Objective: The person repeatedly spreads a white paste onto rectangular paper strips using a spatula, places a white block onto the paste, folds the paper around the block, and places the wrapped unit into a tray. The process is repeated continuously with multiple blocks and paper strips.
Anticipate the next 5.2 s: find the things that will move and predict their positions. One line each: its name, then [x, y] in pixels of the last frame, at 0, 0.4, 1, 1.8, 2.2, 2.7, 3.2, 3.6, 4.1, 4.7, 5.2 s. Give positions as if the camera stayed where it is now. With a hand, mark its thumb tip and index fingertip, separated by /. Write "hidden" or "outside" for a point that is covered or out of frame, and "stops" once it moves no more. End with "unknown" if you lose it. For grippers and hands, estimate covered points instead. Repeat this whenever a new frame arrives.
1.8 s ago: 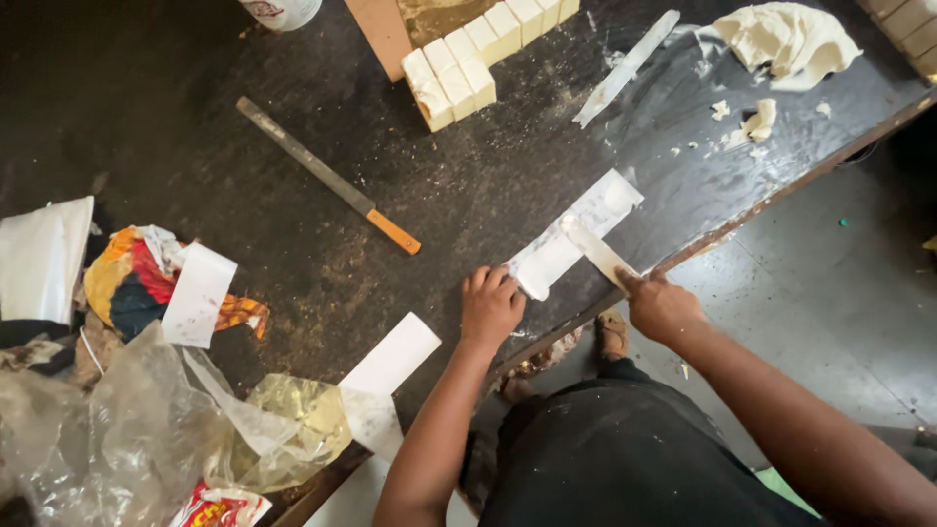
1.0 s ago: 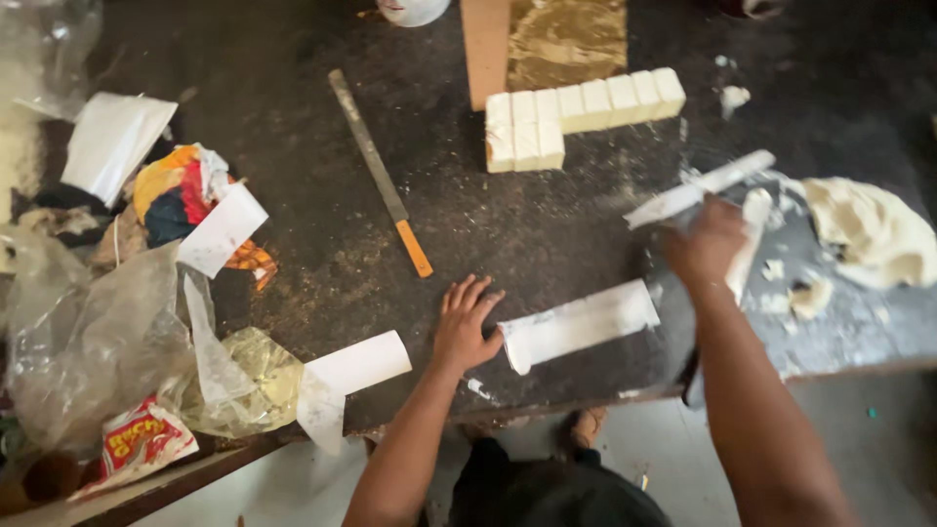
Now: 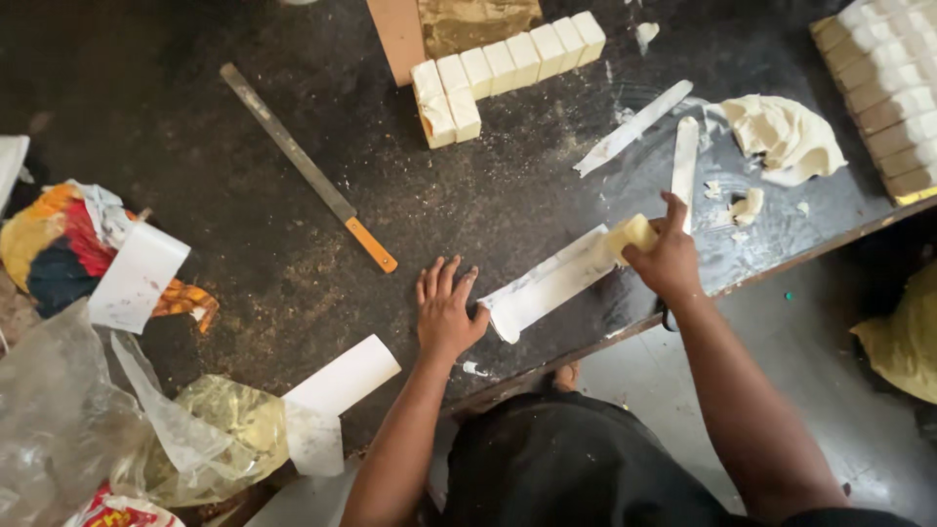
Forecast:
white paper strip: [548, 284] [553, 285] [537, 290] [528, 298] [523, 300] [521, 294] [516, 298] [500, 306] [557, 337] outside outside
white cake block: [631, 237] [618, 245] [589, 260] [571, 275] [556, 280] [543, 281] [528, 295] [505, 310] [563, 338] outside outside
left hand: [481, 301]/[473, 266] [484, 302]/[476, 268] [481, 304]/[475, 270] [481, 306]/[474, 272] [485, 303]/[478, 269] [487, 306]/[476, 269] [492, 306]/[480, 266] [449, 297]/[434, 274] [569, 354]/[525, 278] [867, 230]/[820, 180] [858, 217]/[806, 183]
right hand: [626, 243]/[668, 187] [616, 244]/[654, 202] [580, 274]/[618, 242] [560, 290]/[591, 262] [550, 297]/[573, 268] [533, 306]/[565, 249] [527, 315]/[548, 283] [509, 330]/[525, 299] [583, 371]/[598, 286] outside outside

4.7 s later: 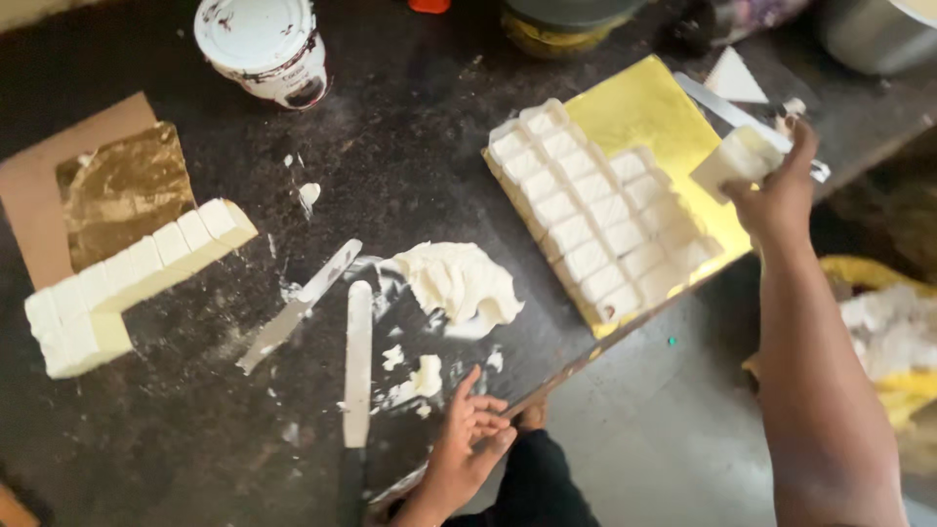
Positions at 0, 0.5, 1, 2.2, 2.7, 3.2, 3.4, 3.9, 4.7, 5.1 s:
black-handled metal spatula: [356, 417] [356, 417] [356, 417] hidden [390, 345] [525, 377] [449, 384] [412, 426] outside [454, 416]
white paper strip: [732, 165] [634, 160] hidden hidden hidden hidden hidden hidden hidden hidden
white cake block: [744, 157] [633, 158] hidden hidden hidden hidden hidden hidden hidden hidden
white paper strip: hidden hidden hidden outside outside outside outside outside outside [252, 470]
left hand: [508, 434]/[473, 371] [541, 391]/[498, 353] [391, 359]/[398, 346] outside [71, 500]/[91, 485] [159, 498]/[169, 480] [135, 509]/[140, 493] outside outside [321, 400]/[328, 377]
right hand: [715, 192]/[778, 121] [652, 164]/[625, 124] [452, 313]/[416, 285] outside [362, 382]/[392, 335] [521, 401]/[524, 345] [458, 408]/[462, 401] [423, 444]/[419, 394] [372, 526]/[350, 493] [485, 430]/[473, 395]

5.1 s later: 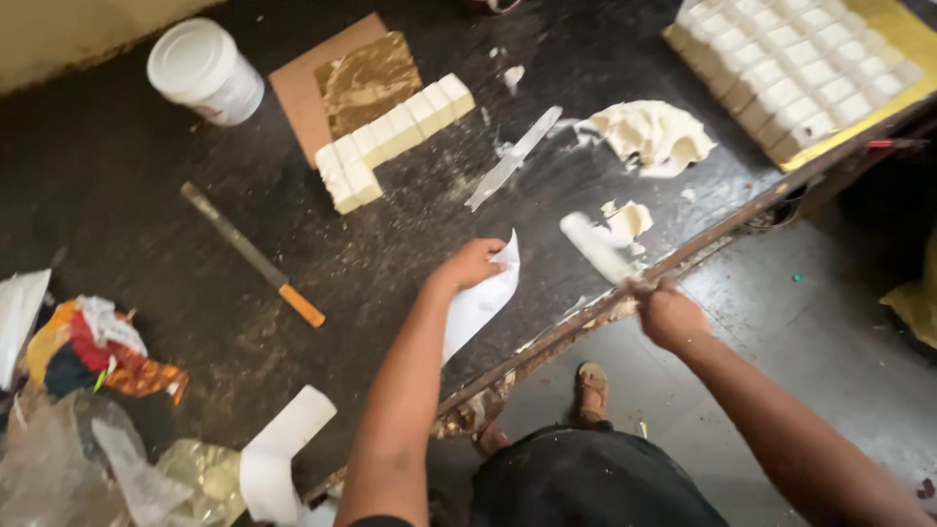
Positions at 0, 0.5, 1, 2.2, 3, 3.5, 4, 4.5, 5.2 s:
black-handled metal spatula: [630, 280] [639, 308] [601, 276] [443, 341] [550, 218] stops
white paper strip: [480, 297] [499, 255] [496, 263] [489, 266] [486, 264] [478, 269] [488, 258] [493, 263] [497, 262]
white cake block: [363, 184] [363, 184] [363, 184] [363, 184] [363, 184] [376, 164] [567, 219] [559, 212] [565, 218]
left hand: [502, 272]/[502, 258] [515, 278]/[520, 258] [485, 314]/[483, 293] [451, 333]/[446, 329] [430, 284]/[398, 265] [434, 280]/[406, 267] stops
right hand: [650, 299]/[635, 274] [658, 344]/[649, 318] [606, 295]/[610, 266] [512, 353]/[509, 324] [427, 216]/[425, 158] [386, 183]/[394, 120] [565, 225]/[597, 167] [556, 224]/[582, 174] [568, 219]/[587, 213]

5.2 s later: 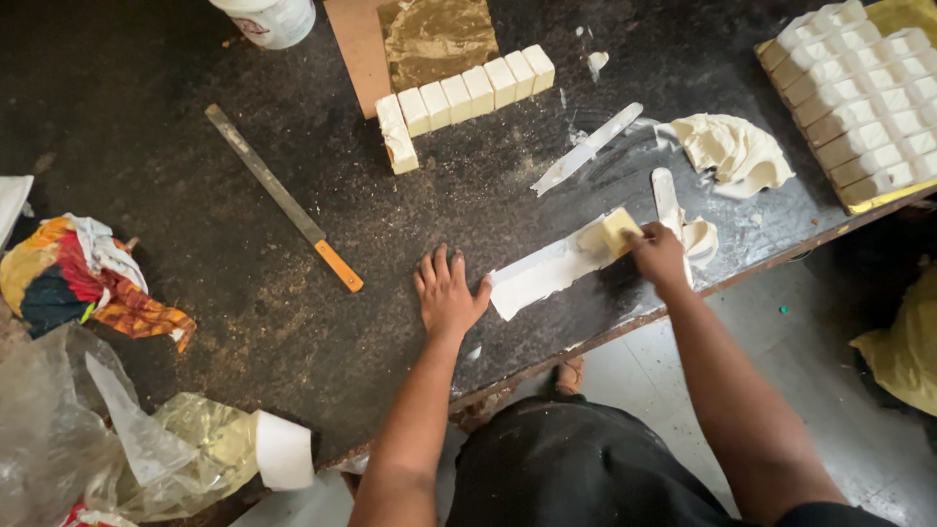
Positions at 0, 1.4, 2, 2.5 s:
white paper strip: [555, 268] [535, 276] [520, 280] [521, 279]
white cake block: [619, 231] [584, 249] [546, 264] [548, 261]
right hand: [624, 233]/[640, 229] [577, 267]/[605, 245] [535, 283]/[565, 249] [543, 281]/[577, 237]

